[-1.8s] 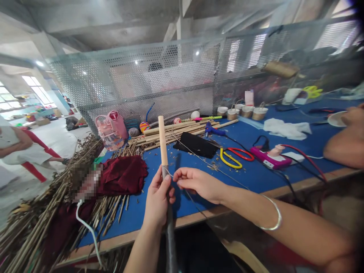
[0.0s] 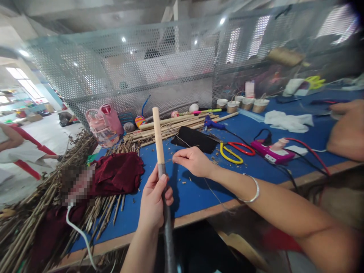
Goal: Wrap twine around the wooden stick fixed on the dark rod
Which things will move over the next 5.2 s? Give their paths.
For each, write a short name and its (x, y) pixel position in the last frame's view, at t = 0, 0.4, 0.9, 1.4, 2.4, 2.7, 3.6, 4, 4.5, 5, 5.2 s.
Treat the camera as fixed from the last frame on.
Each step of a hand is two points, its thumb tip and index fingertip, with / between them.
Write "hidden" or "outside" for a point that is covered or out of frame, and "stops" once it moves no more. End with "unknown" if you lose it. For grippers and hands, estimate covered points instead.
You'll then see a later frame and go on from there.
wooden stick with dark gray wrapped rod: (164, 188) (169, 189) (171, 191) (171, 196) (167, 196) (167, 197) (175, 195) (173, 199) (166, 209) stops
left hand: (167, 177)/(162, 165) (170, 178)/(173, 177) (180, 182)/(172, 183) (164, 182)/(169, 181) (162, 181)/(165, 187) (164, 182)/(166, 187) (174, 184)/(176, 187) (178, 183)/(174, 185) (174, 189)/(168, 189) (165, 186)/(170, 190) (170, 186)/(168, 188)
right hand: (173, 161)/(173, 167) (170, 165)/(171, 169) (171, 166)/(173, 166) (174, 167)/(175, 168) (177, 176)/(179, 176) (176, 185)/(178, 185) (177, 168)/(177, 167) (175, 167)/(176, 165) (173, 169)/(176, 167) (174, 170)/(177, 169) (175, 175)/(179, 173)

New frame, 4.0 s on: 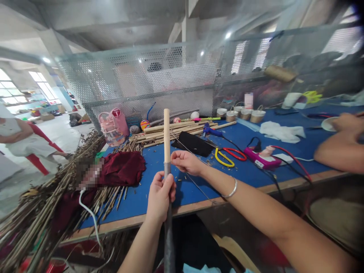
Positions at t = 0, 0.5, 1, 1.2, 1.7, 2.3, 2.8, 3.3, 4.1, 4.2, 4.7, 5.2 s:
wooden stick with dark gray wrapped rod: (168, 187) (162, 193) (164, 191) (164, 192) (164, 193) (164, 192) stops
left hand: (172, 173)/(170, 176) (170, 177)/(164, 179) (162, 175)/(166, 180) (166, 175)/(165, 179) (167, 175)/(165, 178) (169, 178)/(166, 181) (169, 178)/(167, 176) (162, 174)/(168, 175) (163, 173)/(165, 180) stops
right hand: (171, 161)/(173, 161) (170, 163)/(173, 162) (170, 164)/(174, 164) (171, 168)/(175, 167) (171, 173)/(174, 173) (171, 165)/(174, 165) (173, 168)/(173, 167) (173, 169)/(174, 168) (169, 170)/(172, 171) (169, 167)/(171, 168) (170, 161)/(172, 164) (169, 164)/(172, 167)

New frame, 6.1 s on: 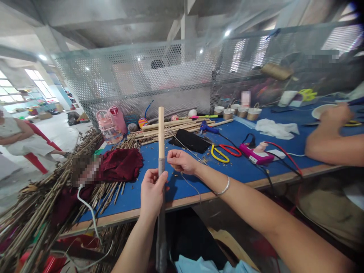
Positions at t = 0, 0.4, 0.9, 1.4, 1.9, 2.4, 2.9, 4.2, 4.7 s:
wooden stick with dark gray wrapped rod: (162, 185) (163, 185) (161, 187) (158, 184) (160, 186) (162, 180) (170, 159) (167, 167) (167, 169)
left hand: (167, 170)/(163, 172) (168, 172)/(164, 170) (161, 168)/(165, 170) (158, 169)/(163, 170) (160, 169)/(166, 176) (162, 162)/(166, 167) (185, 154)/(173, 161) (170, 156)/(165, 158) (166, 157)/(170, 159)
right hand: (167, 160)/(172, 160) (168, 160)/(172, 160) (168, 162)/(172, 162) (169, 160)/(173, 160) (169, 160)/(173, 160) (169, 155)/(173, 156) (171, 143)/(173, 145) (169, 148)/(172, 149) (170, 148)/(174, 150)

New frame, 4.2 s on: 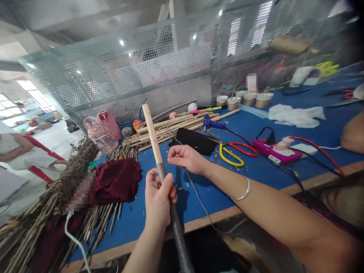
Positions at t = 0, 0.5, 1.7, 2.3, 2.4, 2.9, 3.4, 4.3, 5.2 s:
wooden stick with dark gray wrapped rod: (167, 187) (167, 189) (165, 192) (166, 190) (165, 191) (162, 193) (162, 195) (164, 195) (163, 202)
left hand: (169, 172)/(163, 172) (163, 173)/(170, 173) (167, 179)/(164, 183) (170, 181)/(164, 185) (167, 181)/(164, 184) (156, 181)/(166, 180) (158, 182)/(167, 184) (162, 186)/(169, 187) (159, 187)/(169, 185)
right hand: (167, 160)/(171, 161) (168, 161)/(173, 162) (166, 166)/(171, 166) (166, 168)/(171, 166) (166, 168)/(171, 166) (166, 171)/(171, 170) (166, 173)/(170, 171) (166, 174)/(169, 171) (163, 180)/(158, 172)

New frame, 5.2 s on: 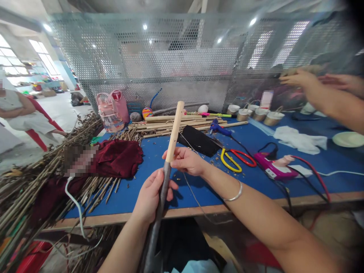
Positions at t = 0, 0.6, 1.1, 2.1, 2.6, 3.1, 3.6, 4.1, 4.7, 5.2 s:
wooden stick with dark gray wrapped rod: (164, 184) (163, 182) (162, 182) (162, 184) (153, 185) (144, 179) (135, 173) (134, 174) (129, 179) (131, 178)
ball of gray twine: hidden hidden hidden hidden hidden hidden hidden (170, 147) (205, 173) (208, 171)
left hand: (164, 170)/(171, 171) (174, 174)/(169, 164) (167, 169)/(168, 169) (171, 173)/(162, 161) (162, 176)/(155, 164) unknown
right hand: (170, 165)/(164, 158) (168, 166)/(160, 157) (170, 160)/(173, 162) (168, 160)/(164, 160) (202, 156)/(198, 136) (176, 133)/(180, 132) (170, 72)/(172, 75) (165, 68)/(170, 72) (205, 157)/(186, 153) (206, 160)/(200, 165)

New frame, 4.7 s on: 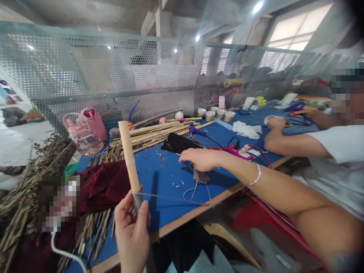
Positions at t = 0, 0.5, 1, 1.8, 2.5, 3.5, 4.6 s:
wooden stick with dark gray wrapped rod: (139, 206) (142, 205) (146, 207) (142, 201) (139, 185) (71, 209) (101, 200)
ball of gray twine: (200, 176) (202, 173) (205, 179) (161, 176) (161, 161) (212, 129) (205, 159)
left hand: (148, 201)/(134, 193) (150, 203)/(135, 192) (155, 207)/(143, 192) (153, 207)/(146, 182) (149, 179)/(143, 177) (99, 185)/(90, 195) (114, 177)/(105, 172)
right hand: (196, 162)/(180, 163) (198, 165)/(194, 170) (204, 151)/(196, 136) (170, 188)/(144, 155) (163, 167)/(150, 157) (208, 122)/(204, 124) (193, 148)/(185, 157)

